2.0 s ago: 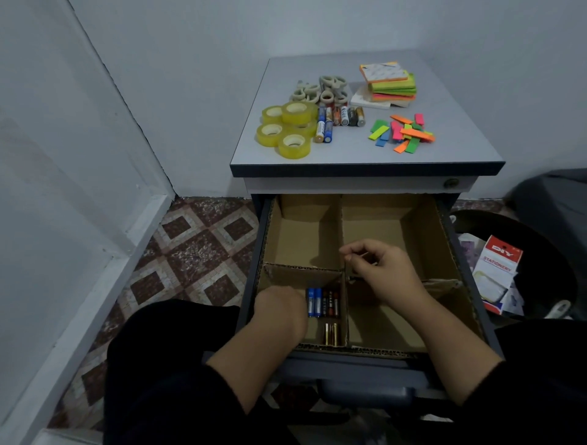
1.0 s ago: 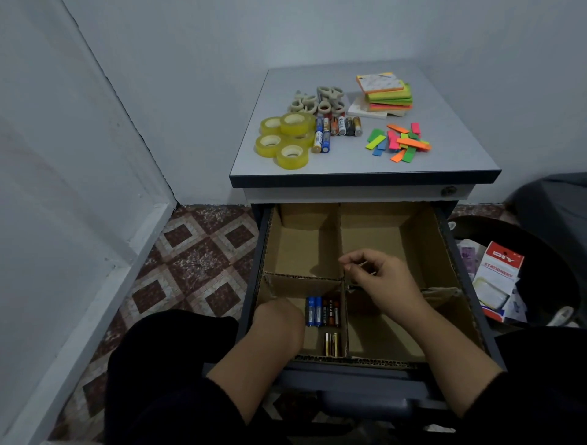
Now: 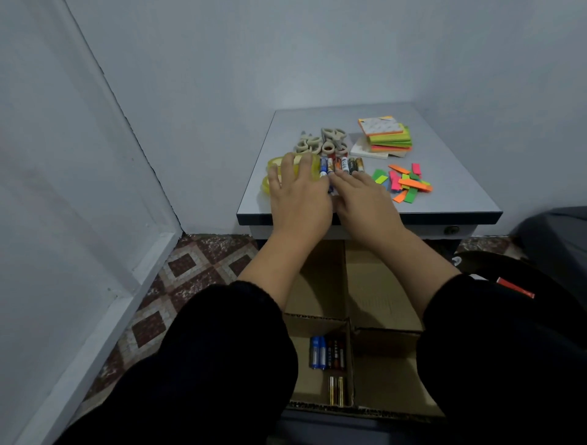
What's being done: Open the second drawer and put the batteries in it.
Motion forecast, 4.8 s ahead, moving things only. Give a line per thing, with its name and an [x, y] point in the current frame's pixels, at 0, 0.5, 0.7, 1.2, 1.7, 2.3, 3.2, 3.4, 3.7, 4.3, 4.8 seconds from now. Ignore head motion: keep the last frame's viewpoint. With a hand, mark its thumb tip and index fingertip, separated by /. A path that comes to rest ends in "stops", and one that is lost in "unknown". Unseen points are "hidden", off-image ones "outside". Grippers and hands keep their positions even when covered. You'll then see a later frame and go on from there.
white battery: [324, 185] [326, 188] [325, 198] [321, 226] [292, 286] [287, 287] [297, 352] [299, 365] [302, 385] hidden hidden
blue battery: [330, 188] [336, 189] [333, 202] [336, 216] hidden hidden hidden hidden hidden hidden hidden
left hand: [326, 188]/[326, 182] [322, 202]/[322, 203] [320, 204]/[321, 204] [319, 227]/[316, 218] [285, 293]/[293, 281] [282, 295]/[286, 272] [295, 372]/[298, 373] [302, 373]/[298, 360] [288, 340]/[292, 337] [308, 348]/[312, 343] [323, 365]/[317, 338]
right hand: [336, 191]/[330, 168] [337, 204]/[333, 196] [336, 212]/[335, 196] [340, 228]/[339, 214] [307, 354]/[310, 354] [308, 352]/[303, 350] [340, 300]/[338, 298] stops

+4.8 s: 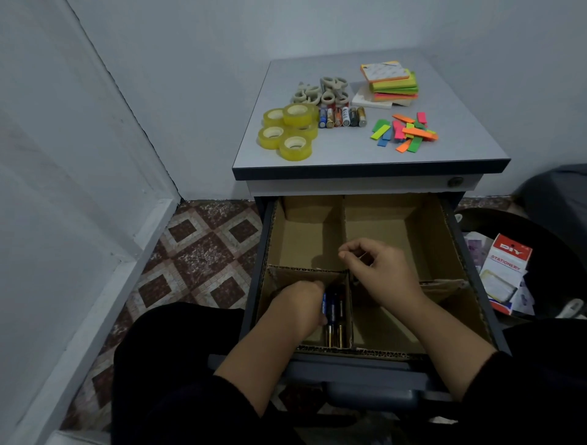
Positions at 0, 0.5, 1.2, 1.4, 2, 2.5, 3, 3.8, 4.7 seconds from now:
left hand: [323, 315]/[317, 291] [330, 312]/[326, 301] [327, 310]/[328, 285] [328, 308]/[327, 293] [331, 311]/[322, 315] [325, 310]/[318, 310] [300, 300]/[300, 295] [290, 298]/[293, 295] [320, 333]/[307, 310]

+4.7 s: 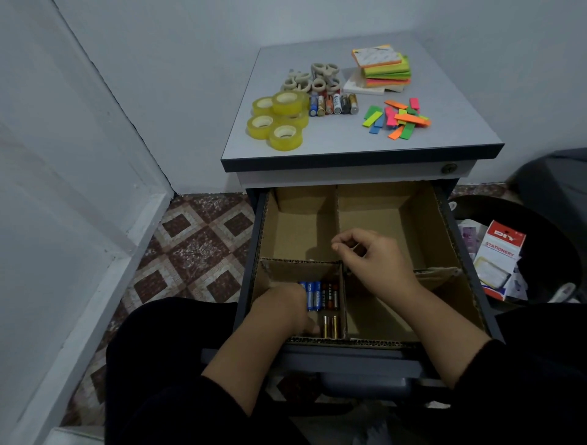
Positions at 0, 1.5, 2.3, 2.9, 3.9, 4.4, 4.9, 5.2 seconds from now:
black battery: [345, 104] [345, 104] [345, 104] [345, 104] [348, 102] [350, 86] [288, 282] [280, 284]
gold battery: [353, 104] [353, 104] [353, 104] [353, 104] [354, 101] [365, 91] [324, 299] hidden
left hand: [315, 324]/[301, 302] [288, 295]/[288, 297] [292, 291]/[292, 290] [328, 142]/[329, 136] [347, 111]/[351, 75] [350, 104]/[355, 56] [293, 299]/[303, 276] [286, 303]/[295, 281]
right hand: [335, 244]/[331, 241] [334, 244]/[331, 241] [335, 244]/[330, 243] [362, 143]/[361, 133] [350, 112]/[360, 75] [356, 109]/[367, 62] [322, 313]/[306, 293] [309, 305]/[301, 302]

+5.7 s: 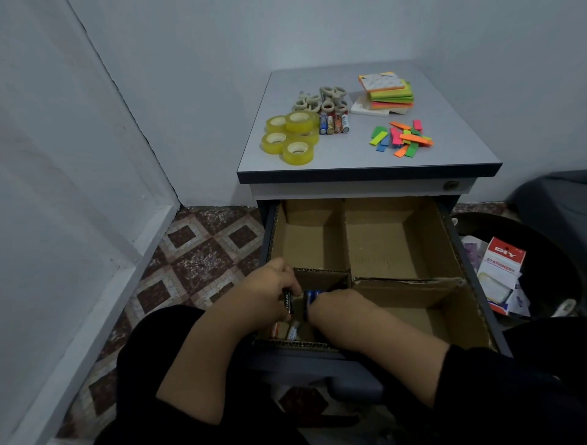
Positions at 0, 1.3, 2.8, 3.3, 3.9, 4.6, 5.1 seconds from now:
black battery: [288, 301] hidden hidden [276, 329] stops
white battery: [346, 124] [346, 124] [346, 124] [346, 124] [346, 124] [353, 139] [355, 153]
left hand: [289, 316]/[303, 293] [288, 312]/[289, 309] [296, 327]/[301, 316] [324, 295]/[326, 296] [336, 139]/[340, 127] [338, 137]/[337, 130] [341, 150]/[336, 151]
right hand: [325, 316]/[317, 310] [356, 262]/[349, 258] [357, 262]/[348, 259] [360, 245]/[353, 239] [351, 137]/[350, 121] [354, 137]/[347, 132] [357, 153]/[360, 155]

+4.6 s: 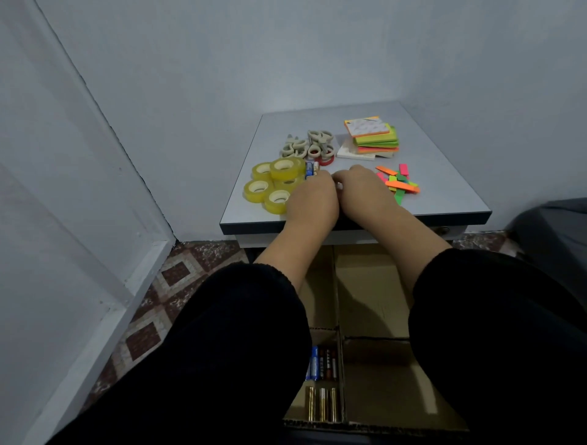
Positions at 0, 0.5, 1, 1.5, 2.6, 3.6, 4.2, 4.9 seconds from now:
orange and black battery: hidden hidden [288, 339] [272, 336] hidden hidden [277, 400] [277, 400]
white battery: [338, 186] [340, 204] [334, 314] [294, 400] stops
left hand: [322, 186]/[322, 179] [325, 201]/[320, 202] [290, 341]/[292, 326] [271, 342]/[270, 325] [280, 364]/[289, 353] [306, 398]/[305, 384] [312, 354]/[308, 356] [306, 175]/[304, 149]
right hand: [339, 185]/[333, 179] [341, 204]/[345, 204] [345, 309]/[343, 298] [289, 372]/[283, 366] [315, 317]/[308, 316] [316, 319]/[307, 316] [322, 309]/[315, 308] [319, 186]/[312, 166]

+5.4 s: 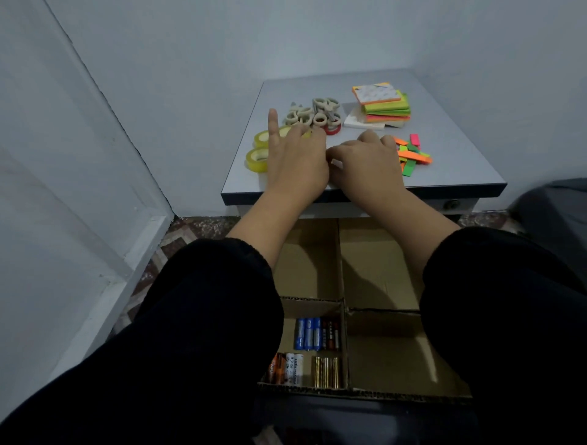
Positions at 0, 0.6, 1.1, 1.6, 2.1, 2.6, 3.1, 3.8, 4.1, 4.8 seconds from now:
pale gold battery: hidden [339, 169] [359, 239] [350, 269] [310, 320] hidden hidden [307, 367] stops
left hand: [318, 147]/[320, 140] [325, 162]/[318, 166] [312, 251]/[315, 245] [288, 320]/[293, 324] [295, 315]/[293, 320] [274, 287]/[278, 294] [274, 287]/[280, 294] [277, 349]/[282, 339] [280, 346]/[285, 333] [287, 344]/[304, 337]
right hand: [328, 156]/[328, 153] [345, 175]/[353, 182] [373, 246]/[369, 226] [363, 271]/[361, 256] [319, 320]/[313, 313] [305, 338]/[301, 337] [310, 343]/[307, 339] [334, 294]/[327, 290] stops

